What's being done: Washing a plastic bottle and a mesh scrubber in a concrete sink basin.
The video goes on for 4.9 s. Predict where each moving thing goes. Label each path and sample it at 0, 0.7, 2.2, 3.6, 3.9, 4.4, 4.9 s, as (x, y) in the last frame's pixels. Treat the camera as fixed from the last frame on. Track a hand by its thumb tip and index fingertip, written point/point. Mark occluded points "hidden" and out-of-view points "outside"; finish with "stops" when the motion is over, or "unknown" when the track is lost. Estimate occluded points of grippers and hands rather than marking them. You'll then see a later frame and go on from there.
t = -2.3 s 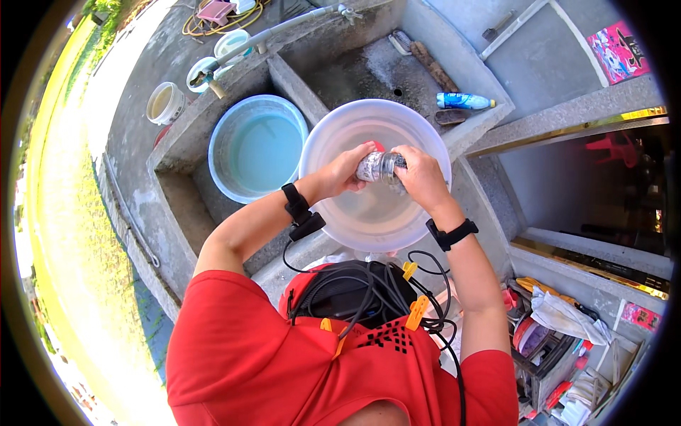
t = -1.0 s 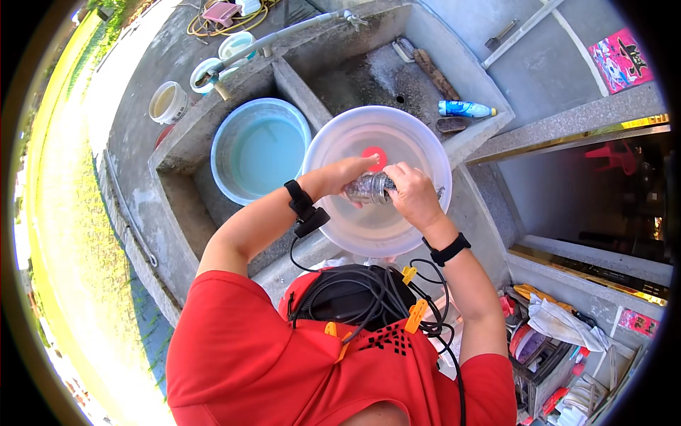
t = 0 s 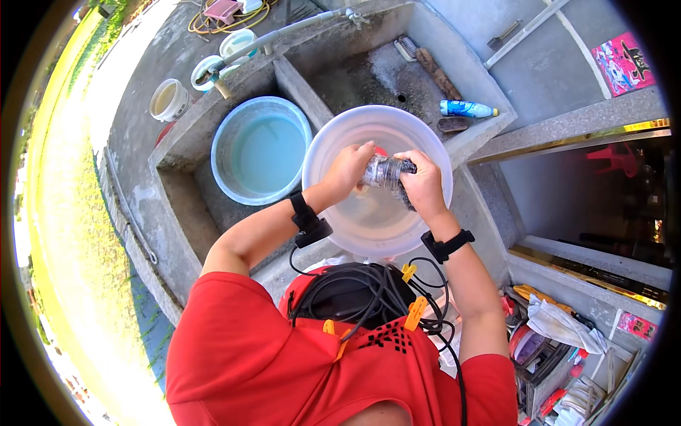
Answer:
small clear jar: (381, 171) (376, 178) (386, 172) (362, 161) (363, 159) (360, 167) (361, 176)
gray steel mesh scrubber: (405, 176) (401, 173) (407, 177) (396, 179) (385, 184) (391, 180) (381, 167)
left hand: (374, 141)/(379, 159) (379, 148)/(381, 169) (378, 141)/(381, 155) (356, 129)/(366, 140) (351, 132)/(368, 142) (342, 154)/(359, 155) (350, 159)/(365, 161)
right hand: (398, 167)/(398, 155) (399, 173)/(394, 158) (401, 169)/(402, 157) (393, 186)/(404, 162) (388, 197)/(382, 167) (407, 188)/(399, 168) (379, 176)/(387, 159)

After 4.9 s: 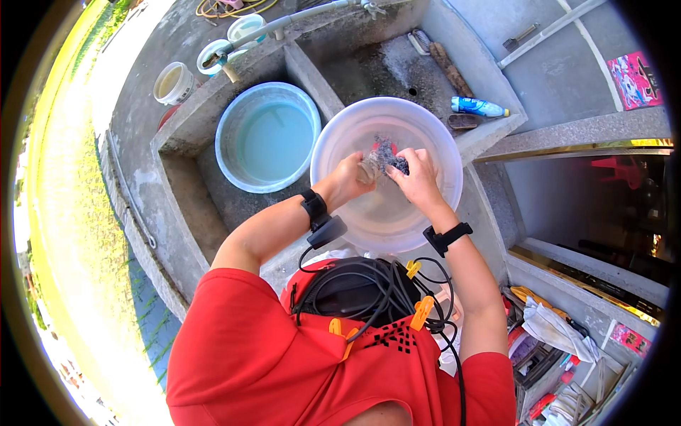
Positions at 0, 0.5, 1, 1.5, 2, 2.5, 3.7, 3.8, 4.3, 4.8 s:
small clear jar: (369, 168) (362, 181) (368, 183) (376, 181) (377, 181) (371, 185) (371, 188) (376, 186) (376, 179) (369, 186)
gray steel mesh scrubber: (392, 161) (371, 166) (371, 163) (380, 161) (387, 164) (377, 170) (376, 169) (384, 165) (388, 157) (374, 170)
left hand: (359, 150)/(374, 153) (357, 160)/(370, 161) (360, 162)/(371, 163) (365, 166)/(373, 167) (367, 167)/(375, 167) (365, 165)/(375, 166) (366, 165)/(376, 167) (367, 166)/(377, 169) (364, 163)/(376, 165) (366, 163)/(379, 163)
right hand: (389, 169)/(398, 152) (375, 173)/(381, 163) (374, 168)/(383, 160) (381, 164)/(389, 156) (384, 163)/(394, 160) (379, 170)/(387, 164) (378, 170)/(388, 163) (384, 166)/(395, 158) (386, 166)/(397, 155) (373, 177)/(382, 165)

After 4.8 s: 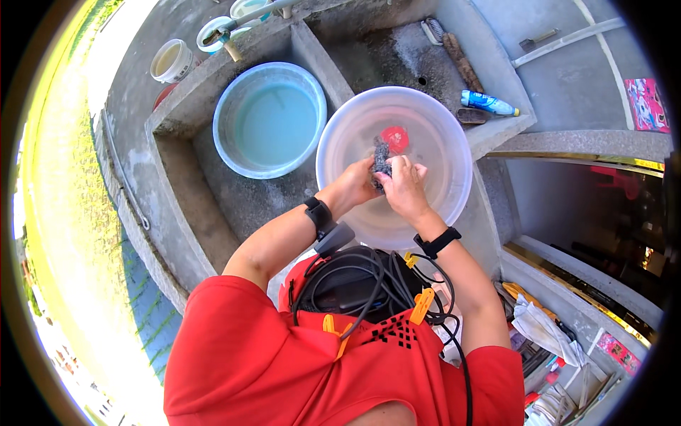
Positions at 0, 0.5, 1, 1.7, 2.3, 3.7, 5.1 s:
gray steel mesh scrubber: (382, 161) (381, 160) (389, 155) (402, 149) (399, 152) (383, 153) (396, 143)
left hand: (373, 153)/(387, 154) (369, 150)/(380, 152) (368, 154)/(383, 164) (372, 152)/(383, 160) (375, 153)/(384, 161) (376, 162)/(379, 168) (371, 153)/(382, 161)
right hand: (381, 169)/(391, 157) (384, 168)/(393, 156) (391, 164)/(399, 155) (404, 158)/(411, 150) (401, 162)/(410, 157) (387, 164)/(396, 155) (398, 153)/(405, 149)

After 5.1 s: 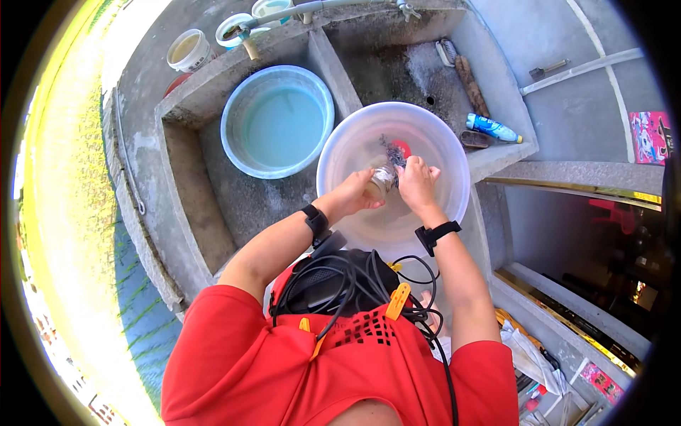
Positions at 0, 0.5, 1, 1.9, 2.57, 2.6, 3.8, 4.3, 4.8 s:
right hand: (397, 168)/(404, 165) (388, 174)/(396, 168) (399, 170)/(408, 167) (397, 178)/(390, 168) (391, 179)/(386, 163) (388, 181)/(382, 166) (391, 183)/(386, 170) (396, 181)/(391, 164) (391, 179)/(395, 173)

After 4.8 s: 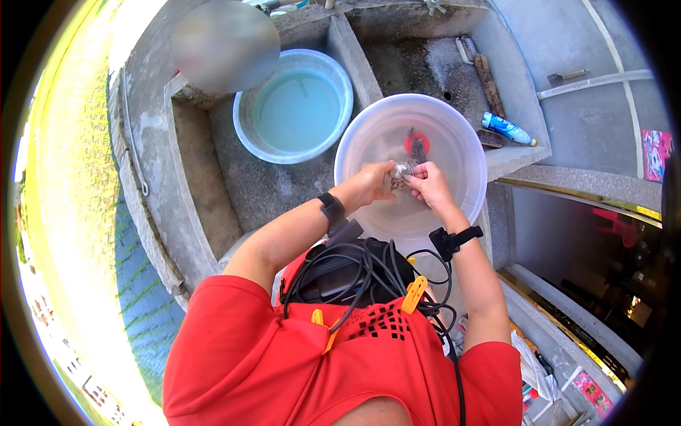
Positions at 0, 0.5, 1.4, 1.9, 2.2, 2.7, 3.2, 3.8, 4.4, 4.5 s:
small clear jar: (399, 177) (404, 172) (404, 182) (407, 184) (412, 181) (413, 187) (412, 193) (416, 196) stops
left hand: (392, 159)/(396, 164) (390, 150)/(402, 157) (402, 163)/(414, 171) (408, 160)/(419, 175) (410, 155)/(424, 169) (411, 161)/(420, 172) (418, 177)/(419, 181) (417, 190)/(422, 187) (417, 176)/(421, 181) (417, 175)/(420, 182)
right hand: (409, 173)/(413, 167) (406, 182)/(409, 175) (411, 192)/(414, 187) (420, 182)/(419, 181) (420, 179)/(421, 179) (421, 176)/(429, 172) (428, 169)/(427, 181) (429, 170)/(430, 183) (435, 167)/(431, 182) (435, 167)/(431, 182)

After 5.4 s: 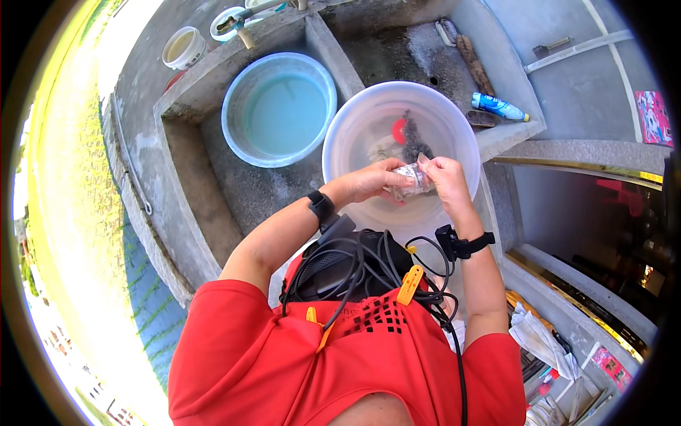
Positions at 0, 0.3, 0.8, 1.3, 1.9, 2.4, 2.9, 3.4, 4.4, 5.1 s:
small clear jar: (412, 180) (405, 189) (385, 168) (360, 163) (347, 161) (359, 165) (362, 170) (386, 177) (379, 182) (385, 177)
gray steel mesh scrubber: (414, 145) (414, 145) (414, 144) (408, 159) (379, 165) (390, 153) (403, 147) (412, 152) (398, 156) (412, 158)
left hand: (412, 175)/(412, 169) (408, 166)/(409, 177) (382, 147)/(392, 157) (362, 137)/(378, 153) (370, 145)/(380, 152) (373, 148)/(385, 157) (370, 146)/(380, 156) (381, 152)/(391, 163) (377, 152)/(387, 161) (388, 151)/(396, 162)
right hand: (420, 156)/(422, 171) (418, 159)/(415, 173) (408, 166)/(419, 133) (389, 169)/(397, 156) (377, 164)/(375, 159) (378, 158)/(381, 156) (383, 158)/(386, 156) (397, 161)/(403, 160) (396, 164)/(404, 164) (403, 163)/(410, 160)

